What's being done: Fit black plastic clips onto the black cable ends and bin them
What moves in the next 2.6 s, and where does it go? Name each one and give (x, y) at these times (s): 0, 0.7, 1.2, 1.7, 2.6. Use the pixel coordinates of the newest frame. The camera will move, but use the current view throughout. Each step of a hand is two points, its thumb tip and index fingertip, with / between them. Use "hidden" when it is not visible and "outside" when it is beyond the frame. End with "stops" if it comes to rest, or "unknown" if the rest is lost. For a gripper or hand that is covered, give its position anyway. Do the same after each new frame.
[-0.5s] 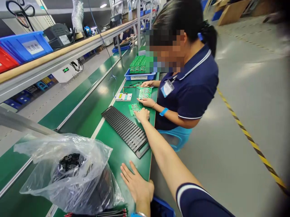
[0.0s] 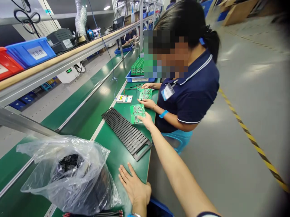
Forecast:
left hand: (142, 181)/(127, 164) outside/(155, 208) unknown

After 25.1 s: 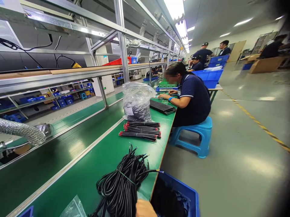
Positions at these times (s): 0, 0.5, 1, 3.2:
tied bundle of coiled black cables: (123, 181) (123, 181) (123, 181) (139, 207)

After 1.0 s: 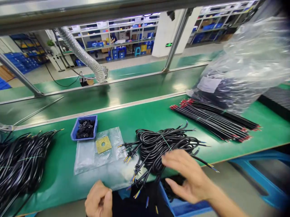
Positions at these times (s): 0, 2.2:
tied bundle of coiled black cables: (161, 148) (177, 164)
left hand: (109, 191)/(113, 195) (162, 168)/(164, 139)

